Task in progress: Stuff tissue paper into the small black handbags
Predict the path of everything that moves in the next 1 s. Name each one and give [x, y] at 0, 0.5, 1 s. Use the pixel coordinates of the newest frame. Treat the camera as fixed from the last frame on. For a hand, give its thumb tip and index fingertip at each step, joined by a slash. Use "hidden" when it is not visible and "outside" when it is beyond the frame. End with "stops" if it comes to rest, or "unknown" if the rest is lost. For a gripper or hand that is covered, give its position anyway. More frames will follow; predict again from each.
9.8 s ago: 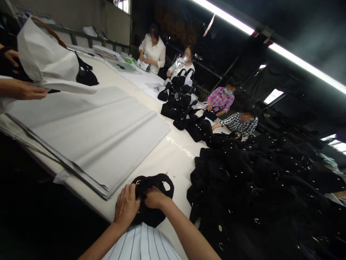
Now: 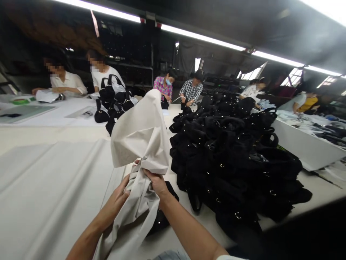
white tissue paper sheet: [139, 170] [164, 150] [190, 187]
left hand: [131, 189]/[135, 171] [137, 181]/[143, 161] [189, 207]/[203, 195]
right hand: [143, 167]/[139, 163] [170, 160]/[168, 158] [190, 231]/[182, 195]

